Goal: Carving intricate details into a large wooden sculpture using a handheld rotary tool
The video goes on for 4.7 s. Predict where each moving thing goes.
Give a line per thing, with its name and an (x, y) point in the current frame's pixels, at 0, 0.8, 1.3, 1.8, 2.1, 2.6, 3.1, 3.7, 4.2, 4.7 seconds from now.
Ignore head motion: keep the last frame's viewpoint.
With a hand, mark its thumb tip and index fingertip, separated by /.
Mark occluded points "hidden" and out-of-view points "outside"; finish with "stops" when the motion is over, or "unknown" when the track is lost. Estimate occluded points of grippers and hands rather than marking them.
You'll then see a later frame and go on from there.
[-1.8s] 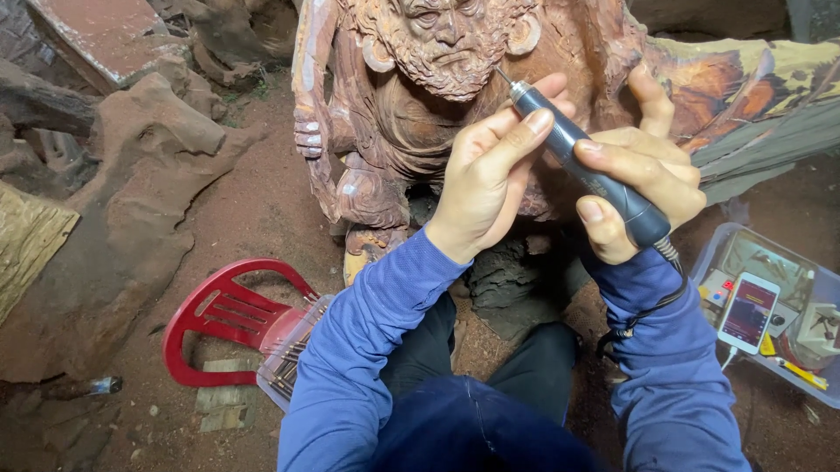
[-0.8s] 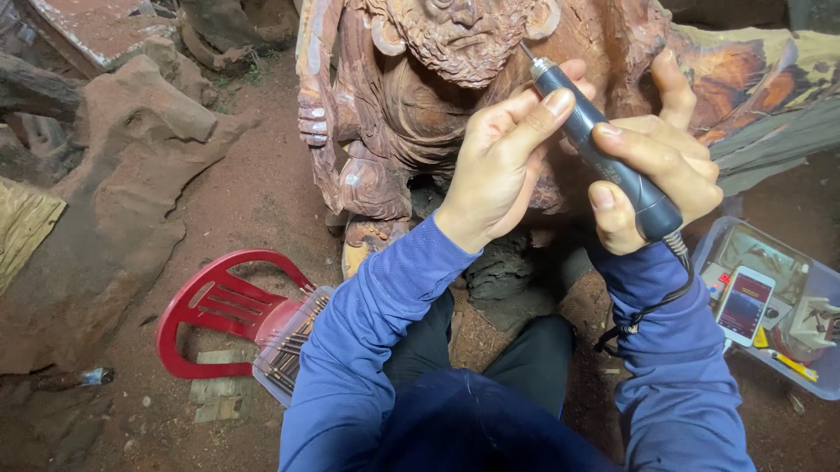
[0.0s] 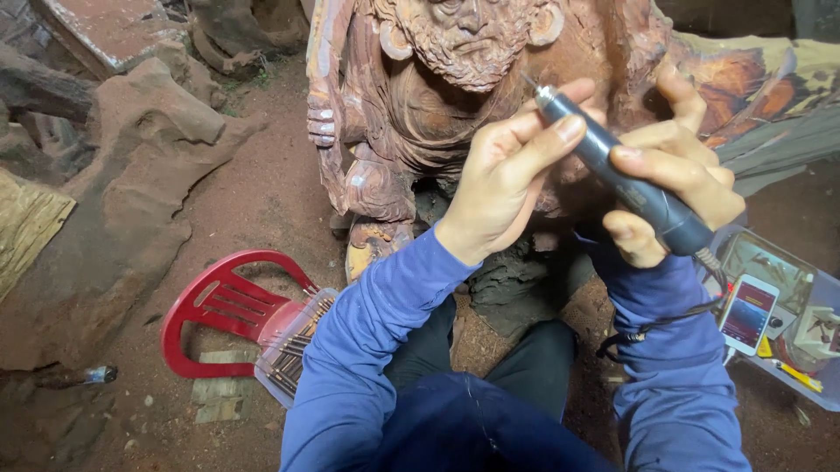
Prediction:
dark handheld rotary carving tool: (622, 170) (621, 161) (627, 154) (621, 153) (611, 160) (554, 191) (543, 187) (540, 180) stops
left hand: (566, 131)/(594, 122) (543, 112)/(579, 110) (550, 105)/(585, 94) (554, 106)/(587, 104) (543, 112)/(576, 112) (517, 132)/(545, 106) (504, 124)/(540, 110) stops
right hand: (608, 211)/(615, 154) (611, 184)/(608, 145) (618, 177)/(615, 137) (615, 177)/(616, 135) (608, 183)/(608, 142) (532, 243)/(557, 172) (513, 227)/(536, 172) (507, 218)/(533, 164) stops

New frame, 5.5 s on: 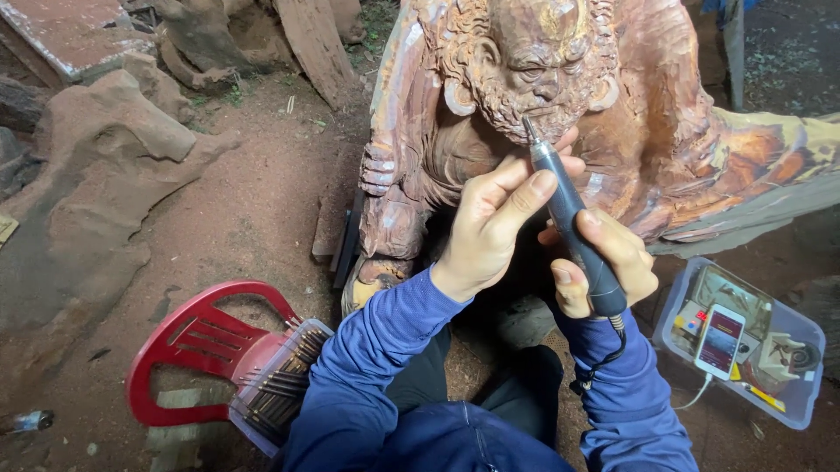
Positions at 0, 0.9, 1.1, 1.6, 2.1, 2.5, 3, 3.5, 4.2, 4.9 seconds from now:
left hand: (551, 179)/(578, 163) (552, 188)/(581, 174) (552, 189)/(580, 174) (556, 190)/(584, 175) (551, 189)/(581, 171) (556, 185)/(585, 168) (554, 174)/(582, 157) (563, 175)/(589, 156) (559, 169)/(588, 150) (564, 169)/(591, 147)
right hand: (540, 270)/(568, 217) (557, 268)/(585, 222) (555, 269)/(586, 224) (559, 269)/(587, 226) (554, 267)/(583, 222) (556, 265)/(585, 220) (551, 257)/(571, 213) (554, 257)/(575, 211) (559, 250)/(577, 209) (558, 251)/(576, 211)

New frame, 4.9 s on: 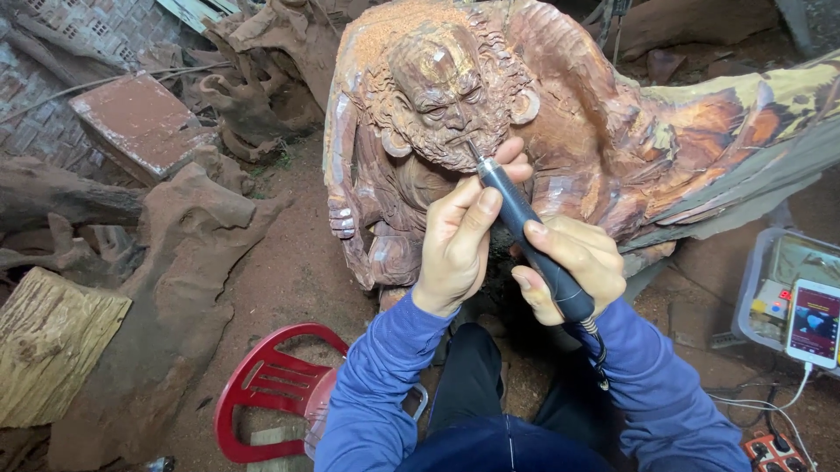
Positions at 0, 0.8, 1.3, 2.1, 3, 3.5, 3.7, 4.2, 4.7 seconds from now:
dark handheld rotary carving tool: (532, 239) (537, 235) (542, 235) (541, 234) (539, 236) (537, 239) (538, 254) (506, 246) (511, 249)
left hand: (498, 193)/(526, 165) (505, 188)/(534, 163) (511, 185)/(539, 158) (509, 183)/(537, 160) (511, 188)/(538, 162) (509, 192)/(536, 168) (494, 207)/(526, 181) (466, 203)/(495, 178) (473, 216)/(503, 191)
right hand: (515, 267)/(522, 227) (519, 260)/(526, 220) (523, 258)/(530, 218) (520, 257)/(526, 217) (517, 263)/(529, 220) (513, 270)/(525, 226) (516, 292)/(523, 239) (496, 293)/(514, 235) (513, 286)/(533, 242)

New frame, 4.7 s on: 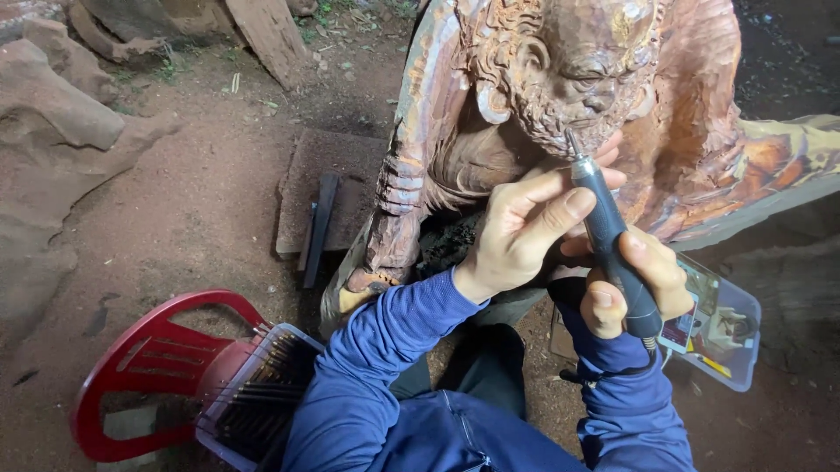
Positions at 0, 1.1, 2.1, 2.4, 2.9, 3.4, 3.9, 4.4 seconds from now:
dark handheld rotary carving tool: (614, 245) (620, 244) (624, 241) (627, 241) (629, 242) (639, 240) stops
left hand: (586, 203)/(617, 180) (593, 190)/(623, 171) (590, 184)/(620, 164) (587, 182)/(618, 162) (592, 181)/(622, 162) (606, 182)/(634, 162) (615, 183)/(640, 163) (623, 183)/(643, 158)
right hand: (601, 284)/(632, 240) (586, 275)/(616, 230) (596, 273)/(612, 228) (602, 272)/(616, 227) (603, 272)/(617, 227) (608, 271)/(628, 225) (611, 269)/(630, 222) (615, 264)/(635, 216)

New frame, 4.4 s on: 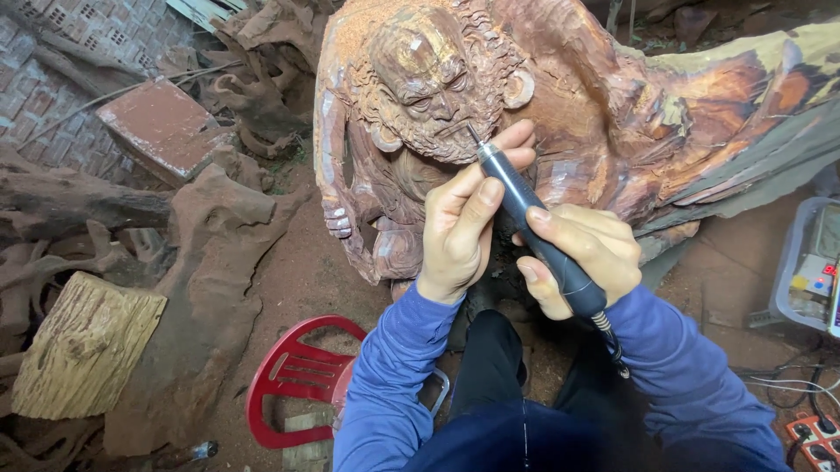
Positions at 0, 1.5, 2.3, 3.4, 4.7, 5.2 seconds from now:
dark handheld rotary carving tool: (539, 228) (517, 237) (522, 233) (602, 202) (582, 196) (578, 199)
left hand: (499, 184)/(528, 153) (463, 186)/(506, 158) (486, 190)/(523, 160) (515, 199)/(533, 207) (497, 190)/(523, 162) (494, 191)/(522, 161)
right hand: (518, 258)/(521, 211) (506, 265)/(502, 227) (509, 260)/(506, 226) (601, 246)/(573, 197) (584, 237)/(557, 184) (575, 242)/(554, 187)

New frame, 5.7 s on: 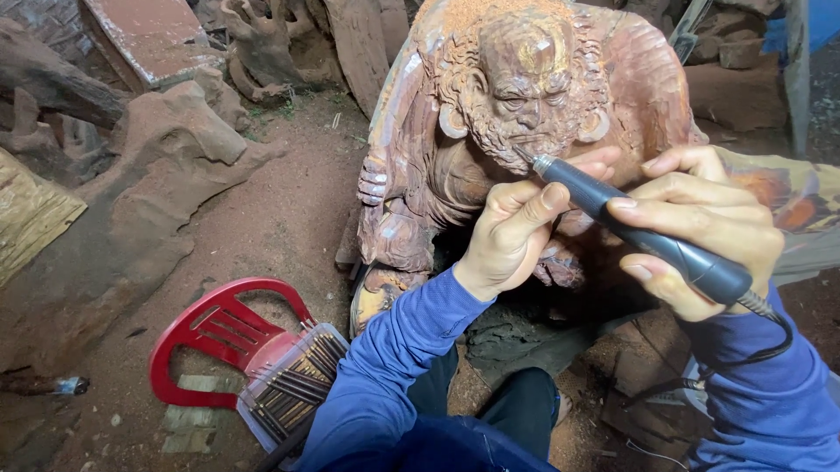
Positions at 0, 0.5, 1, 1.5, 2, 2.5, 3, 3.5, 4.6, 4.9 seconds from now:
dark handheld rotary carving tool: (640, 227) (642, 228) (643, 229) (647, 229) (650, 226) (653, 230) (659, 227) (663, 222) (695, 198) (698, 198)
left hand: (564, 196)/(597, 176) (566, 196)/(599, 175) (568, 196)/(603, 178) (570, 195)/(603, 180) (571, 194)/(606, 177) (571, 197)/(603, 186) (577, 194)/(608, 184) (579, 191)/(607, 185) (588, 179)/(615, 179) (590, 183)/(609, 195)
right hand: (617, 268)/(617, 212) (617, 268)/(617, 214) (622, 269)/(619, 214) (624, 268)/(623, 217) (625, 265)/(624, 214) (633, 267)/(628, 212) (641, 264)/(636, 207) (642, 259)/(639, 204) (680, 233)/(663, 177) (685, 235)/(664, 180)

